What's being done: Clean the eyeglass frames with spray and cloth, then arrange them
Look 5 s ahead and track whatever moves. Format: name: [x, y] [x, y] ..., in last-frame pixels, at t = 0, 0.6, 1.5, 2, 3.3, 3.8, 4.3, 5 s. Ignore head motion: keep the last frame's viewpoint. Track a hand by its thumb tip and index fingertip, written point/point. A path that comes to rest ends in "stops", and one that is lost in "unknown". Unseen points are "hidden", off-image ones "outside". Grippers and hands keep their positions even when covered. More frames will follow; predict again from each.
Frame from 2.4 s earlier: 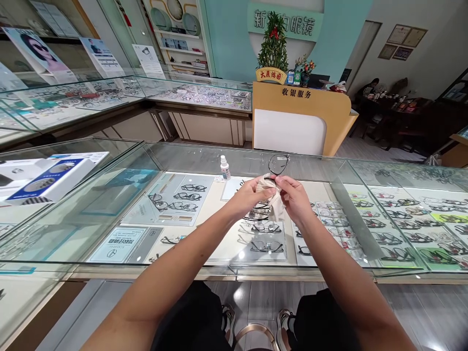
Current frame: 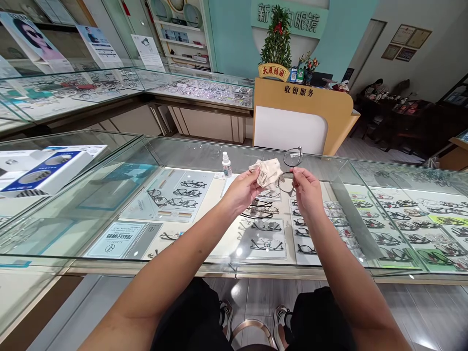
dark round-rimmed eyeglasses: [290, 170] [293, 168] [283, 171] [281, 172] [301, 162] [301, 164] [300, 163] [280, 177]
cream cleaning cloth: [268, 173] [273, 173] [275, 186] [273, 187] [210, 151] [196, 154] [175, 174] [190, 180]
left hand: [262, 167]/[263, 170] [264, 164]/[270, 168] [282, 185]/[283, 190] [281, 181]/[283, 184] [208, 143]/[209, 139] [197, 154]/[200, 157] [212, 160]/[199, 157] [274, 188]/[273, 164]
right hand: [294, 168]/[290, 173] [298, 166]/[294, 170] [286, 173]/[283, 177] [282, 176]/[279, 182] [306, 164]/[301, 168] [305, 166]/[301, 170] [303, 165]/[300, 168] [284, 177]/[281, 179]

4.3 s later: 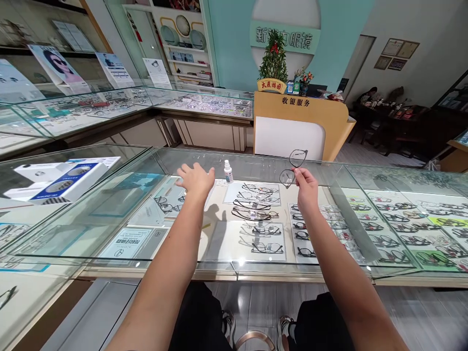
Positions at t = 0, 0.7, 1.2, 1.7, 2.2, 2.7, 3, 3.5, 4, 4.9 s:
dark round-rimmed eyeglasses: [293, 168] [276, 181] [271, 170] hidden hidden hidden hidden hidden hidden hidden
cream cleaning cloth: [181, 181] [197, 187] stops
left hand: [214, 168]/[203, 166] [270, 191]/[268, 169] [265, 179]/[256, 162] unknown
right hand: [296, 169]/[293, 173] [279, 181]/[277, 183] [306, 168]/[300, 177] unknown

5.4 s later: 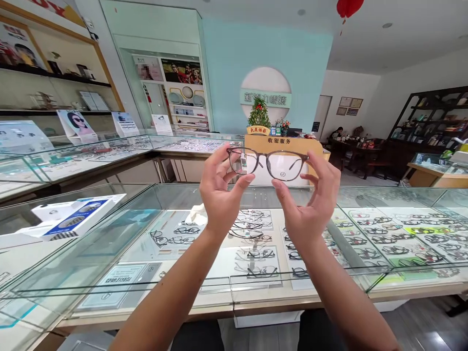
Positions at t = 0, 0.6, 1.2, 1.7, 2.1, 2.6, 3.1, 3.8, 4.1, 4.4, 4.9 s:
dark round-rimmed eyeglasses: [266, 163] [259, 194] [259, 198] [259, 198] [259, 199] [263, 211] [264, 203] [257, 200] [261, 197] [259, 202] [259, 208]
left hand: [255, 179]/[230, 146] [254, 204]/[239, 185] [254, 207]/[243, 189] [254, 205]/[244, 190] [254, 205]/[245, 190] [258, 213]/[256, 197] [258, 204]/[256, 207] [257, 201]/[255, 204] [252, 197]/[253, 199] [252, 203]/[253, 203] [251, 204]/[252, 204]
right hand: [277, 183]/[308, 149] [276, 192]/[272, 187] [273, 194]/[270, 194] [273, 195]/[269, 197] [273, 199]/[269, 199] [264, 208]/[262, 212] [265, 202]/[265, 202] [262, 204]/[261, 205] [280, 191]/[289, 207] [280, 192]/[283, 209] [280, 192]/[275, 208]

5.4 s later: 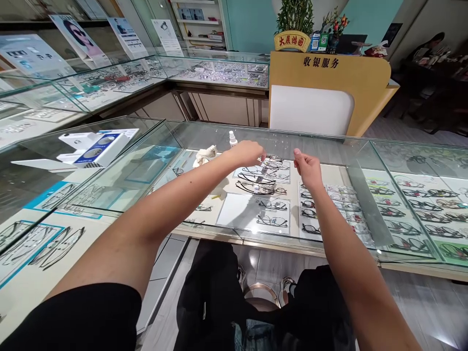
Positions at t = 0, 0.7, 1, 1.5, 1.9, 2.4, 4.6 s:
white display case drawer: hidden hidden hidden hidden hidden [178, 237] [183, 257]
left hand: [259, 164]/[261, 161] [261, 166]/[260, 166] [257, 180]/[255, 175] [255, 185]/[255, 179] [259, 185]/[258, 179] [205, 255]/[207, 264] [142, 258]/[144, 241]
right hand: [295, 148]/[298, 168] [296, 147]/[307, 169] [299, 146]/[303, 171] [296, 147]/[297, 172] [295, 148]/[296, 172] [293, 156]/[295, 172] [305, 162]/[302, 172]

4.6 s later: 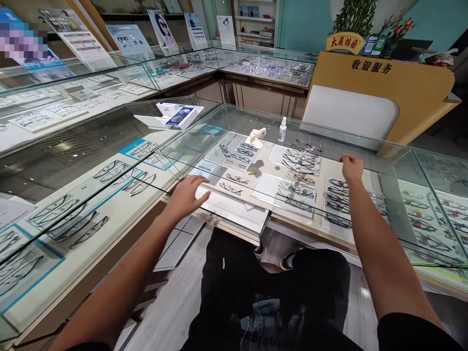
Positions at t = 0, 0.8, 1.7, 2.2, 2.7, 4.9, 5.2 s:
dark round-rimmed eyeglasses: [306, 147] [304, 144] [226, 209] [249, 195] [262, 195] [280, 151] [280, 150]
white display case drawer: [228, 208] [222, 216] [215, 217] stops
left hand: [211, 194]/[210, 185] [202, 205]/[202, 191] [194, 213]/[193, 215] [238, 206]/[237, 205] [254, 193]/[256, 191] [285, 168]/[284, 163] [285, 166]/[283, 158]
right hand: [343, 153]/[338, 162] [305, 145]/[310, 146] [236, 207]/[236, 211] [261, 196]/[259, 196] [258, 207]/[256, 204] [328, 202]/[329, 193] [328, 202]/[328, 192]

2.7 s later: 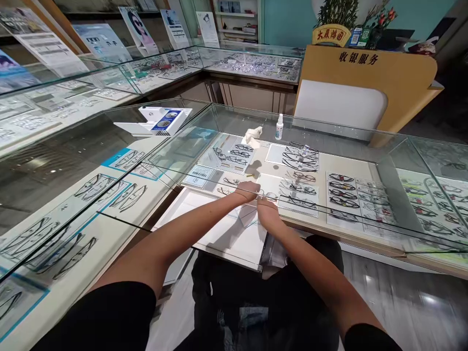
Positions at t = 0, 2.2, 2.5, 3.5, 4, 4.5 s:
dark round-rimmed eyeglasses: [264, 197] [277, 149] stops
left hand: [256, 196]/[257, 193] [284, 167]/[283, 161] [284, 164]/[281, 156] [280, 192]/[282, 180] [286, 207]/[289, 194] [298, 167]/[314, 143]
right hand: [262, 210]/[259, 207] [335, 198]/[335, 189] [334, 198]/[334, 188] [335, 196]/[335, 189] stops

